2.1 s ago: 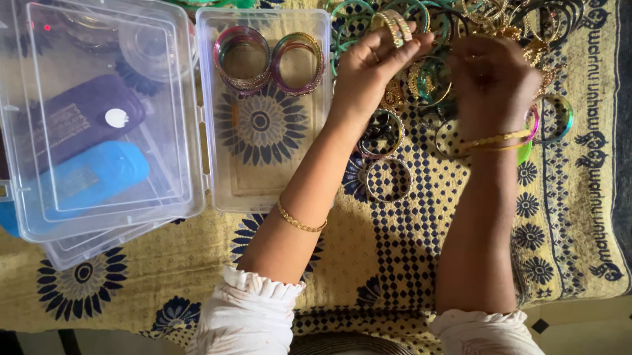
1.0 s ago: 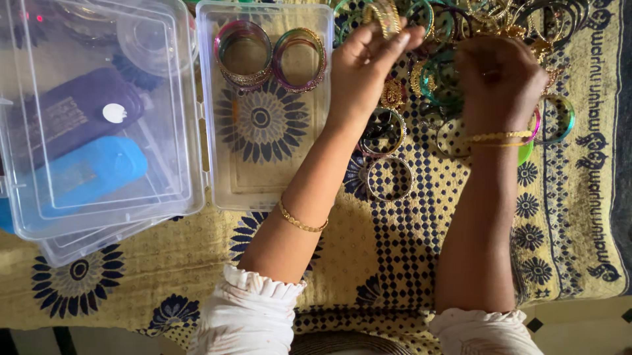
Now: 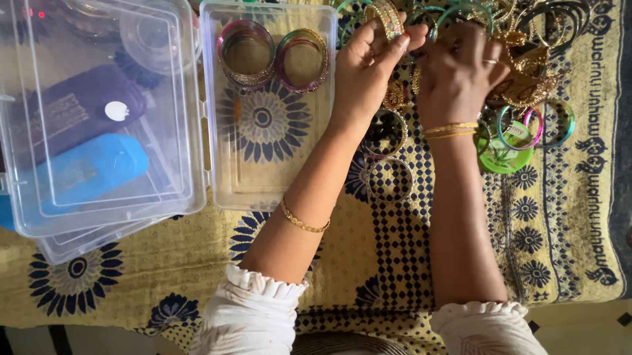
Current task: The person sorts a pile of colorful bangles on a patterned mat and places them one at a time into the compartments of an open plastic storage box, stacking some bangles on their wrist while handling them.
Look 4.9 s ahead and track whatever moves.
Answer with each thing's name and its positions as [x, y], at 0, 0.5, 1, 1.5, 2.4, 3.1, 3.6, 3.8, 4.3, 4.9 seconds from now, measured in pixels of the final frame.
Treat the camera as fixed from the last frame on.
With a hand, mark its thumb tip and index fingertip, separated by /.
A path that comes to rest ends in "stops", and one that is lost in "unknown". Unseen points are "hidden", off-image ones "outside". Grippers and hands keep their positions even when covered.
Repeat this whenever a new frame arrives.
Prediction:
stack of gold stone-studded bangles: [386, 20] [389, 19] [388, 20] [397, 19] [396, 12] [267, 78] [276, 76] [278, 77] [267, 79] [258, 77]
light green glass bangle: hidden hidden hidden hidden hidden [324, 73] [412, 29] [456, 14] hidden hidden
left hand: [402, 39]/[405, 17] [403, 38]/[410, 18] [403, 39]/[404, 44] [408, 38]/[413, 18] [408, 27]/[408, 11] [313, 83]/[316, 72] [309, 97]/[308, 83] [310, 103]/[313, 100] [297, 91]/[300, 87] [282, 100]/[287, 100]
right hand: [430, 60]/[428, 57] [508, 28]/[508, 33] [484, 38]/[490, 37] [448, 35]/[446, 31] [406, 82]/[404, 73] [359, 80]/[355, 72] [452, 23]/[445, 31] [497, 4]/[491, 2] [464, 28]/[462, 24] [375, 90]/[377, 84]

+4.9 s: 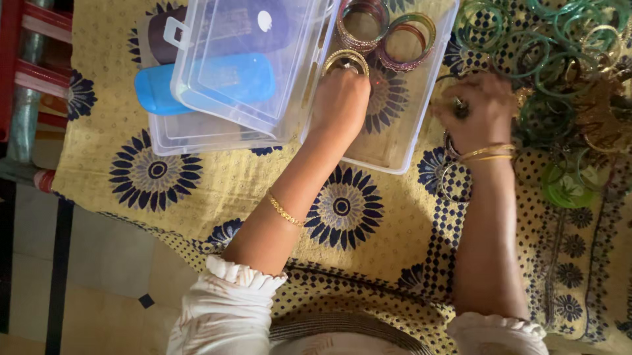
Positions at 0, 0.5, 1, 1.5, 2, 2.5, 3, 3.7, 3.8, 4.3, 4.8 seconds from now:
stack of gold stone-studded bangles: [346, 62] [345, 69] [349, 63] [353, 70] [363, 75] [342, 75] stops
dark glass bangle: hidden hidden [469, 39] [429, 66] [395, 90] [398, 58] [409, 54] hidden hidden hidden hidden
left hand: [353, 91]/[357, 93] [356, 92]/[357, 94] [358, 88]/[363, 81] [342, 59]/[346, 37] [356, 79]/[369, 59] [403, 74]/[402, 84] [417, 66]/[431, 68] [485, 20]/[489, 39] [483, 19]/[479, 46] [483, 38]/[472, 45] [500, 30]/[493, 24]
right hand: [442, 108]/[445, 103] [464, 90]/[466, 95] [494, 61]/[491, 58] [370, 94]/[374, 89] [395, 109]/[400, 108] [530, 27]/[517, 34] [467, 64]/[466, 64] [495, 60]/[496, 48] [490, 57]/[488, 46] [482, 33]/[476, 18] [492, 53]/[490, 51]

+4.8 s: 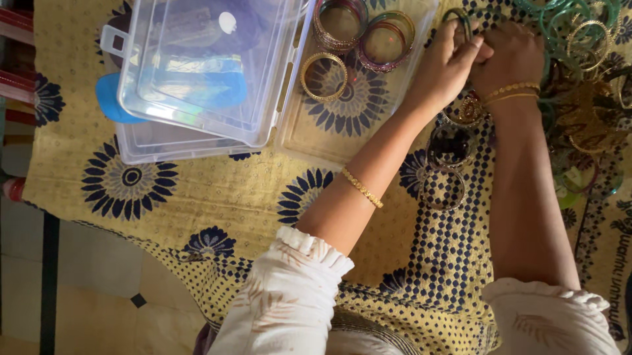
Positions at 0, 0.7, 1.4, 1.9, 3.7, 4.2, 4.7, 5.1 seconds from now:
stack of green glass bangles: [457, 24] [461, 21] [452, 33] [461, 28] hidden [492, 34] [479, 41] [464, 37]
left hand: [489, 24]/[482, 18] [477, 35]/[481, 26] [470, 47]/[465, 34] [472, 48]/[470, 32] [492, 66]/[480, 64] [487, 50]/[483, 49] [482, 25]/[492, 21] [493, 22]/[498, 24]
right hand: [483, 47]/[480, 46] [524, 38]/[533, 31] [479, 46]/[482, 38] [474, 52]/[478, 47] [513, 21]/[517, 15] [487, 65]/[494, 52] [505, 53]/[510, 44] [522, 40]/[513, 32]

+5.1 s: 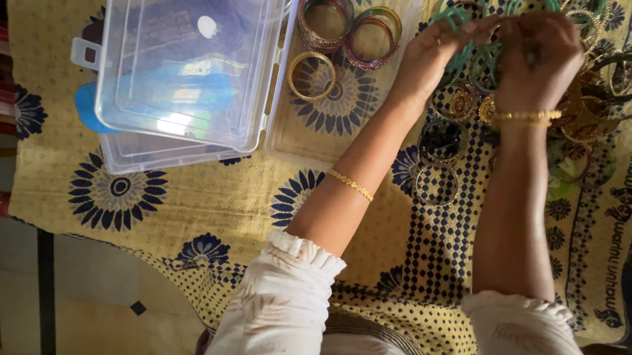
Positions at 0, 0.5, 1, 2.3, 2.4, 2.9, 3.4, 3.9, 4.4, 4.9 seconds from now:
stack of green glass bangles: [452, 30] [446, 20] [447, 18] [451, 26] [451, 26] [449, 26] [451, 35] [452, 36] [460, 37] [449, 57]
left hand: [481, 13]/[487, 15] [474, 30]/[483, 8] [477, 19]/[482, 16] [485, 24]/[491, 12] [481, 29]/[488, 14] [472, 37]/[482, 18] [472, 42]/[485, 19] [480, 44]/[493, 31] [477, 47]/[489, 27] [457, 81]/[460, 69]
right hand: [510, 30]/[502, 22] [489, 27]/[490, 23] [527, 35]/[515, 32] [528, 10]/[524, 8] [531, 12]/[526, 8] [525, 42]/[524, 35] [503, 38]/[508, 37] [509, 30]/[528, 19] [470, 69]/[477, 55] [479, 93]/[484, 75]

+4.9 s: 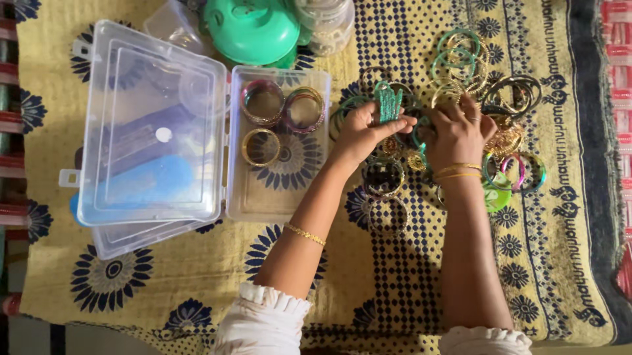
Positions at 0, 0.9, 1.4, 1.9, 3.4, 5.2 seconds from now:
stack of green glass bangles: [389, 104] [392, 94] [381, 75] [374, 87] [361, 88] [372, 91]
shiny teal bangle: [438, 152] [438, 152] [438, 152] [433, 132] [465, 158] [465, 158]
left hand: [402, 121]/[402, 111] [405, 109]/[408, 98] [396, 80]/[402, 69] [390, 103]/[393, 91] [374, 90]/[374, 84] [386, 106]/[389, 93]
right hand: [428, 126]/[427, 111] [411, 109]/[414, 101] [445, 110]/[447, 99] [417, 124]/[420, 122] [391, 119]/[389, 113] [432, 56]/[456, 41]

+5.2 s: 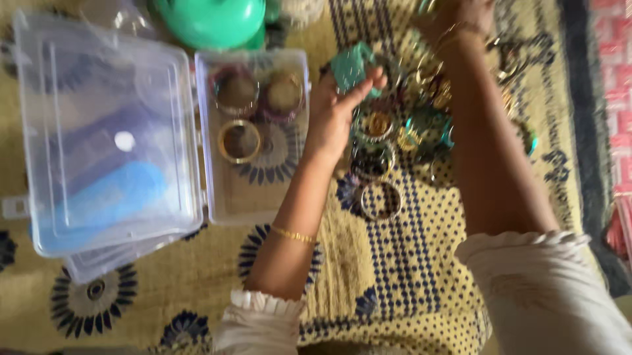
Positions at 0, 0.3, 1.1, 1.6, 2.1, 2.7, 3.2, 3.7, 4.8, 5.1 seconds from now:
stack of green glass bangles: [353, 67] [350, 76] [353, 72] [360, 78] [362, 103] [356, 100] [352, 92] [348, 71] [375, 115] [335, 114]
light green glass bangle: hidden hidden hidden hidden [421, 85] [382, 84] [420, 84] [424, 75] hidden hidden
shiny pink bangle: [508, 142] [508, 142] [508, 142] [508, 142] [508, 142] [508, 142] [508, 142] [508, 142] [508, 142] [521, 129]
left hand: [369, 82]/[372, 67] [365, 91]/[364, 69] [370, 86]/[373, 75] [378, 91]/[376, 81] [379, 127]/[379, 113] [359, 107]/[365, 98] [368, 110]/[366, 102] [366, 94]/[353, 91] [396, 125]/[393, 112] [355, 122]/[351, 108]
right hand: [412, 22]/[435, 4] [407, 40]/[417, 18] [427, 31]/[427, 32] [408, 88]/[415, 88] [401, 105]/[413, 99] [398, 96]/[399, 83] [432, 90]/[437, 85] [414, 93]/[422, 92] [505, 144]/[505, 139] [545, 122]/[552, 116]

